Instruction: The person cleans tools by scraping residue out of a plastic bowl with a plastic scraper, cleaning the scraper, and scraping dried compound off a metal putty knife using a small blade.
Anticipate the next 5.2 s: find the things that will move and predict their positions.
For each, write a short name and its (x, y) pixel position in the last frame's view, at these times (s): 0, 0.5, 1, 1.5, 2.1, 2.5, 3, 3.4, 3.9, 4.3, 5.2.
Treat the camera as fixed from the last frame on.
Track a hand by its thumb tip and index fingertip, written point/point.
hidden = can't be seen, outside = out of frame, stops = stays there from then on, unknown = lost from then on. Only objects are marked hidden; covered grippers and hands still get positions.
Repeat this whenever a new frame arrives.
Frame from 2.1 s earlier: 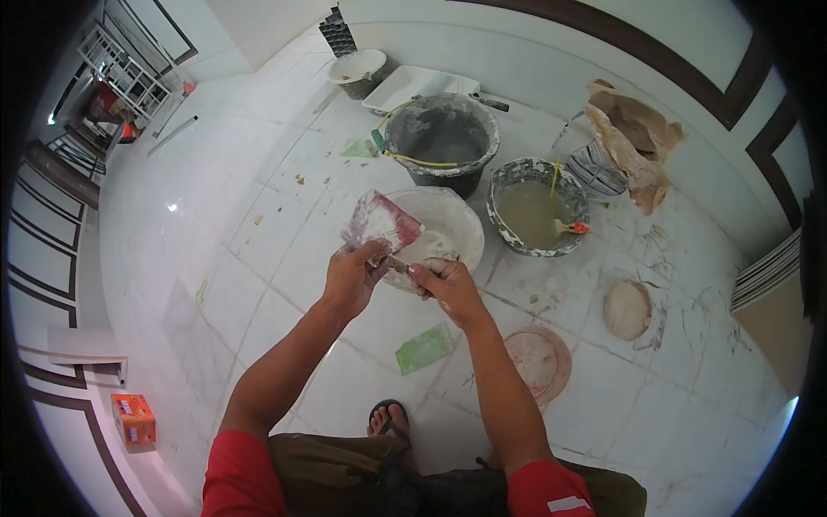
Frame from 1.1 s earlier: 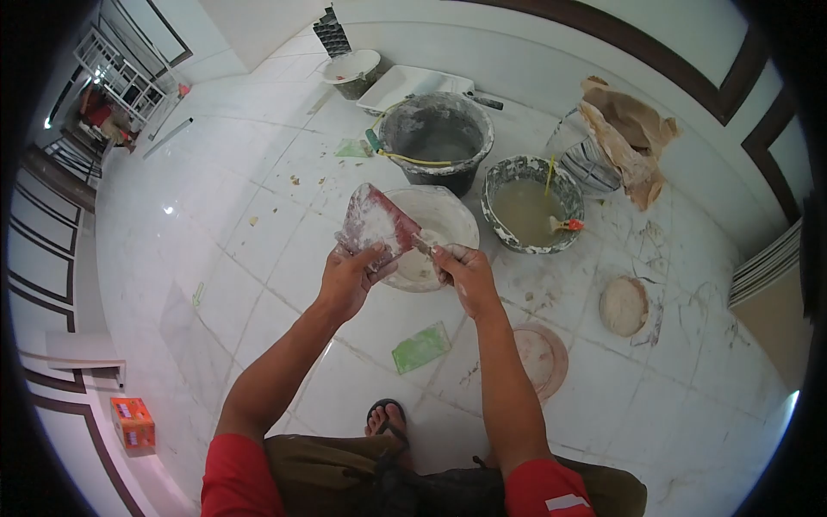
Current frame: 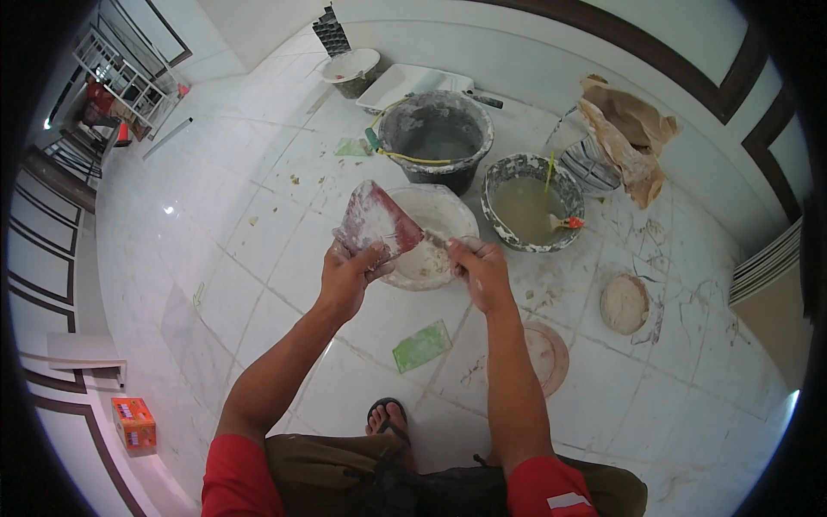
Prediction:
red plastic scraper: (379, 224) (379, 224) (380, 226) (397, 257) (401, 262) (395, 255) (401, 246) (394, 232) (380, 241) (387, 264) (379, 267)
small metal blade: (439, 242) (428, 245) (457, 231) (431, 240) (442, 234) (430, 255) (472, 223) (432, 250) (401, 270) (415, 260) (419, 252)
left hand: (379, 244)/(372, 228) (380, 245)/(373, 228) (380, 247)/(374, 231) (388, 251)/(393, 244) (392, 257)/(396, 248) (385, 251)/(390, 242) (383, 267)/(404, 257) (374, 261)/(401, 255) (372, 235)/(382, 226) (385, 249)/(387, 248) (378, 252)/(379, 251)
right hand: (452, 241)/(447, 254) (440, 246)/(438, 260) (470, 232)/(464, 241) (443, 238)/(440, 252) (454, 231)/(451, 248) (444, 254)/(443, 265) (486, 226)/(480, 234) (447, 245)/(436, 249) (415, 263)/(415, 273) (426, 257)/(427, 273) (425, 251)/(423, 267)

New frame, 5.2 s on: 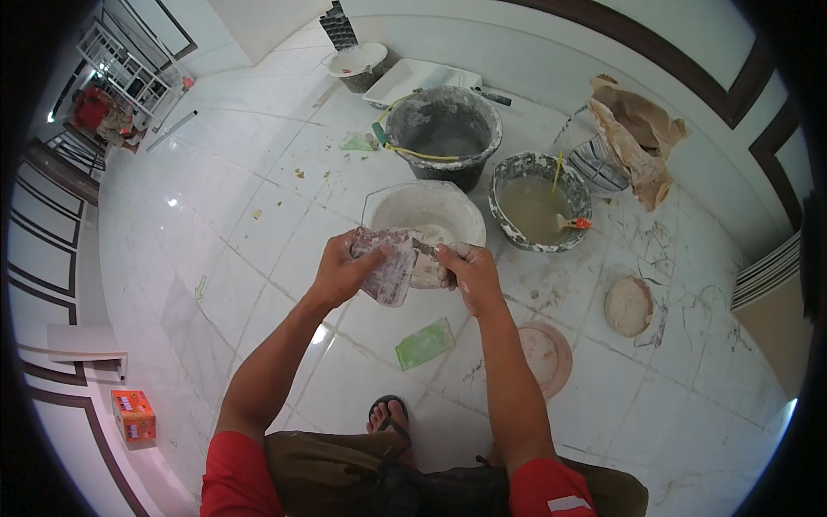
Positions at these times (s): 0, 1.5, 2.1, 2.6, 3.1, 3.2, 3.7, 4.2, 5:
red plastic scraper: (385, 264) (387, 263) (376, 227) (398, 260) (383, 253) (379, 254) (363, 264) (363, 270) (359, 282)
small metal blade: (426, 249) (421, 251) (418, 255) (427, 252) (417, 259) (415, 260) (405, 283) (401, 288) (393, 297)
left hand: (385, 249)/(385, 248) (383, 249)/(381, 248) (354, 217)/(363, 208) (386, 252)/(392, 243) (377, 236)/(379, 236) (377, 235)/(375, 239) (370, 247)/(366, 248) (373, 257)/(370, 254) (373, 270)/(370, 265)
right hand: (432, 249)/(430, 265) (427, 246)/(426, 261) (432, 252)/(430, 267) (435, 249)/(434, 266) (429, 256)/(430, 274) (425, 261)/(428, 278) (419, 271)/(424, 289) (412, 281)/(420, 299) (411, 284)/(416, 298)

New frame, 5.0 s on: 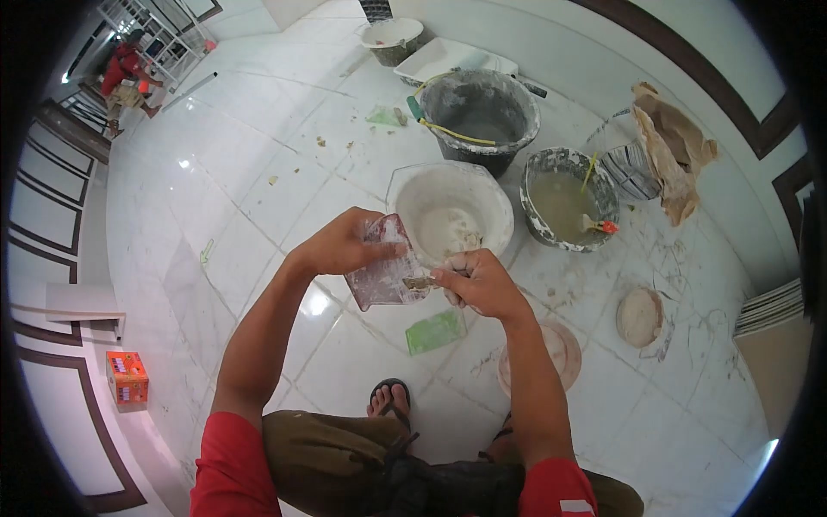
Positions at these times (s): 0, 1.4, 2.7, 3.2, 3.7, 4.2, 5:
red plastic scraper: (385, 262) (377, 261) (376, 261) (390, 235) (428, 252) (430, 252) (454, 206)
small metal blade: (419, 282) (425, 274) (419, 273) (469, 238) (475, 231) (462, 237) (486, 242)
left hand: (402, 251)/(399, 246) (395, 215)/(393, 234) (395, 220)/(389, 238) (378, 216)/(383, 220) (415, 244)/(417, 234) (422, 243)/(422, 234) (406, 239)/(403, 187)
right hand: (440, 270)/(442, 285) (441, 276)/(430, 265) (432, 278)/(422, 269) (475, 250)/(478, 237) (477, 244)/(479, 235) (476, 244)/(477, 237) (481, 237)/(471, 249)

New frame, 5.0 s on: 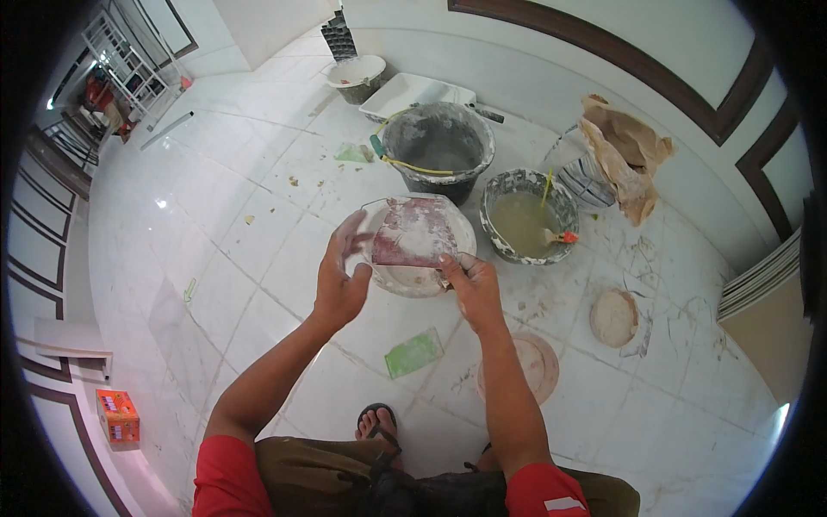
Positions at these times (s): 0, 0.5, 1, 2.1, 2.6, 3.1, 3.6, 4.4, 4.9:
red plastic scraper: (413, 233) (401, 239) (402, 243) (390, 240) (387, 240) (381, 235) (371, 228) (374, 229) (390, 245)
small metal blade: (446, 262) (455, 254) (440, 266) (436, 257) (434, 258) (419, 259) (405, 286) (415, 285) (446, 245)
left hand: (373, 266)/(366, 220) (384, 256)/(389, 255) (390, 256)/(396, 256) (384, 244)/(390, 251) (383, 241)/(393, 243) (374, 235)/(383, 236) (367, 231)/(375, 234) (372, 233)/(378, 237) (385, 247)/(389, 251)
right hand: (440, 258)/(434, 270) (455, 254)/(450, 262) (437, 263)/(432, 266) (437, 264)/(441, 253) (435, 262)/(434, 252) (423, 271)/(423, 258) (404, 288)/(400, 278) (413, 287)/(410, 277) (451, 255)/(454, 243)

